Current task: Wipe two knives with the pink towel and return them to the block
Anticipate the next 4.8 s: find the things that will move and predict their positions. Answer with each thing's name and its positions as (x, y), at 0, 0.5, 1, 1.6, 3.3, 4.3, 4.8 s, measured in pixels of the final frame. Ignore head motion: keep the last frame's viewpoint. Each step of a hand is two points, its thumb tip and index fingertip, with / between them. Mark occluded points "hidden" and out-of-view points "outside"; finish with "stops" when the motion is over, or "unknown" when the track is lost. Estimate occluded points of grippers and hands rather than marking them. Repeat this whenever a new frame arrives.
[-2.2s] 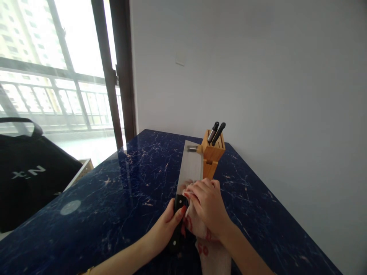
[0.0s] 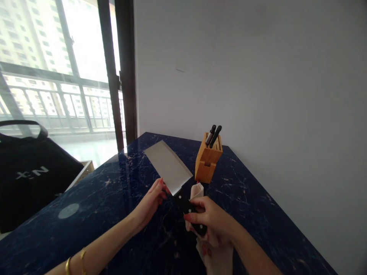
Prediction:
steel cleaver with black handle: (174, 175) (164, 192) (149, 182) (152, 187) (155, 189) (159, 196) (156, 193)
pink towel with red pattern: (213, 244) (213, 244) (219, 230) (225, 224) (222, 210) (219, 219) (218, 218)
left hand: (164, 183)/(170, 188) (167, 187)/(170, 199) (158, 181)/(162, 190) (168, 186)/(170, 203) (172, 192)/(172, 201) (175, 199)/(174, 214) (173, 196)/(170, 212)
right hand: (185, 217)/(186, 216) (199, 225)/(195, 225) (230, 200)/(223, 194) (222, 180)/(217, 172) (199, 202)/(189, 201) (188, 203)/(185, 201) (187, 203)/(185, 199)

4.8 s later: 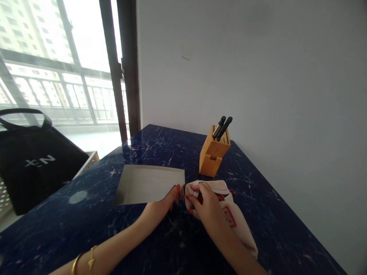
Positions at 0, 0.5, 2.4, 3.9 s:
pink towel with red pattern: (229, 212) hidden (235, 207) (241, 210)

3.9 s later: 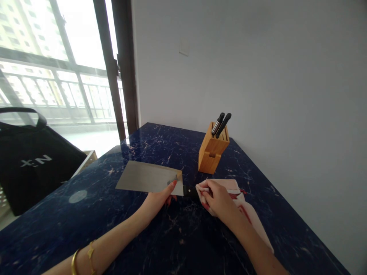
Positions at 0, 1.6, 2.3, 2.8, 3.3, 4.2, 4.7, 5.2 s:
steel cleaver with black handle: hidden (160, 179) (162, 177) (162, 177) (167, 188) stops
pink towel with red pattern: (240, 206) (234, 209) (235, 213) (235, 214) (239, 208) (238, 205) (231, 216) (230, 215)
right hand: (205, 191)/(201, 191) (191, 195)/(191, 196) (213, 188)/(213, 188) (214, 187)/(214, 188) (198, 189)/(193, 187) (202, 191)/(200, 194) (210, 188)/(208, 191) (210, 188)/(209, 189)

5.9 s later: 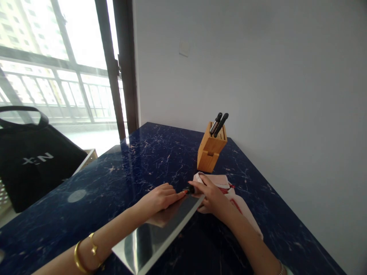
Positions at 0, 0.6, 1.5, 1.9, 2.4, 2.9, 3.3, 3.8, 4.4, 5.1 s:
steel cleaver with black handle: (171, 221) (172, 220) (171, 223) (170, 224) (170, 230) (171, 233) stops
pink towel with red pattern: (235, 201) (235, 201) (235, 202) (234, 200) (230, 206) stops
left hand: (180, 201)/(188, 194) (183, 199)/(187, 190) (182, 205)/(189, 202) (182, 202)/(188, 201) (184, 205)/(188, 204) (186, 209)/(190, 208) (186, 208)/(190, 207) (186, 210)/(188, 211) (187, 209)/(188, 210) (185, 209)/(190, 208)
right hand: (199, 195)/(189, 182) (195, 195)/(189, 187) (197, 191)/(190, 184) (202, 185)/(200, 171) (189, 190)/(183, 184) (190, 193)/(188, 189) (194, 194)/(190, 195) (188, 191)/(189, 197) (191, 197)/(188, 196) (189, 194)/(184, 190)

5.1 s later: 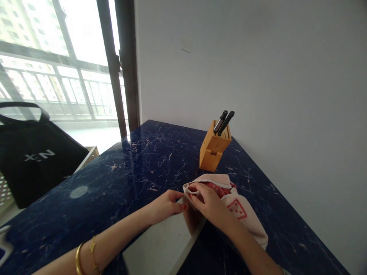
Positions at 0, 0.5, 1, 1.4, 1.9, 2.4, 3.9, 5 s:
steel cleaver with black handle: (172, 232) (175, 227) (175, 228) (173, 228) (175, 229) (175, 223) (173, 226) (172, 228)
pink towel with red pattern: (234, 207) (238, 202) (237, 203) (236, 203) (237, 204) (237, 202) (238, 206) (242, 208)
right hand: (192, 193)/(187, 190) (203, 185)/(203, 184) (202, 187)/(197, 182) (197, 188)/(193, 189) (197, 198)/(195, 195) (200, 190)/(196, 184) (196, 191)/(193, 189) (198, 191)/(195, 189)

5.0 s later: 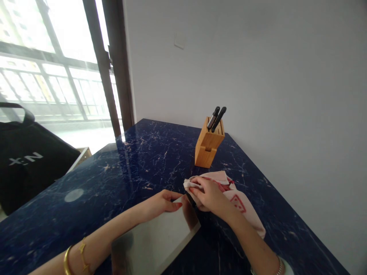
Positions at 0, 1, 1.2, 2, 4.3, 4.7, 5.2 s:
steel cleaver with black handle: (167, 225) (169, 220) (170, 218) (171, 214) (174, 201) (183, 211) (251, 177)
pink towel with red pattern: (235, 201) (227, 203) (228, 202) (235, 197) (222, 216) stops
left hand: (184, 206)/(190, 204) (181, 200)/(190, 193) (181, 198)/(191, 191) (180, 195)/(188, 190) (178, 179)/(186, 172) (187, 195)/(198, 187) (153, 162)/(153, 170)
right hand: (193, 187)/(189, 186) (213, 170)/(209, 174) unknown

